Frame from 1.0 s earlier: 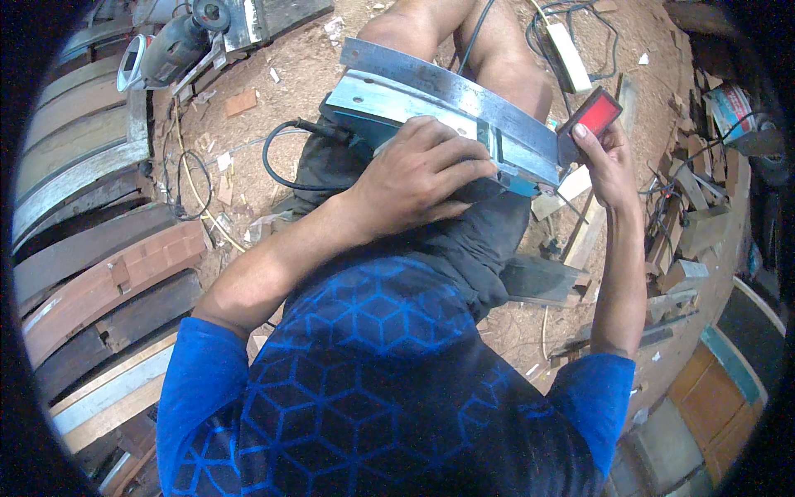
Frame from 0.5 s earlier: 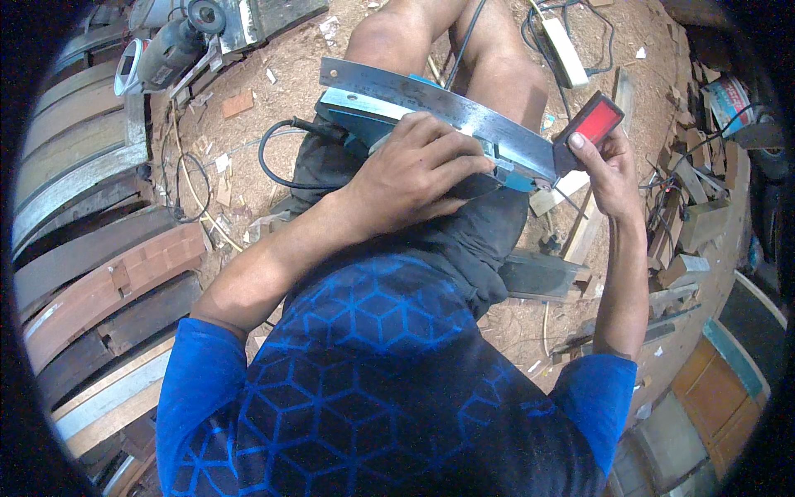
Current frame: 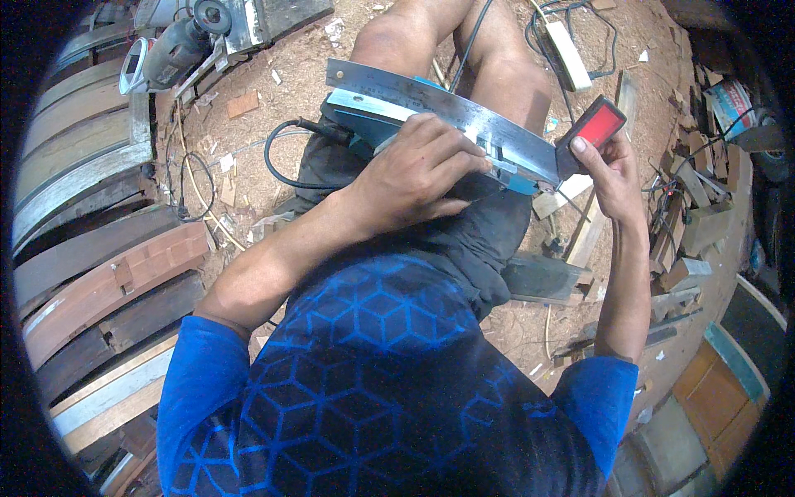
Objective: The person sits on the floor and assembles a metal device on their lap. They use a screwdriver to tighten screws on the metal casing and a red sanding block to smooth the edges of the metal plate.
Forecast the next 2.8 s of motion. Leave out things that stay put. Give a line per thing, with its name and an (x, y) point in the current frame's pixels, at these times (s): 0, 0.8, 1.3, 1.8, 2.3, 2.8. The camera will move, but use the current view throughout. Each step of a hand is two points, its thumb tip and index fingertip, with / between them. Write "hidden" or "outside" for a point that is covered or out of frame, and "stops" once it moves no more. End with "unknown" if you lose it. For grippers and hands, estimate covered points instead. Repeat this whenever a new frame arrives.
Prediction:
steel try square with red and black handle: (479, 122) (502, 85) (486, 104) (481, 97) (482, 99) (494, 89)
teal electric planer with metal sole: (432, 138) (443, 131) stops
right hand: (574, 143)/(576, 125) (588, 117)/(589, 103) (562, 118)/(565, 96) (566, 119)/(568, 102) (567, 118)/(567, 100) (576, 110)/(574, 98)

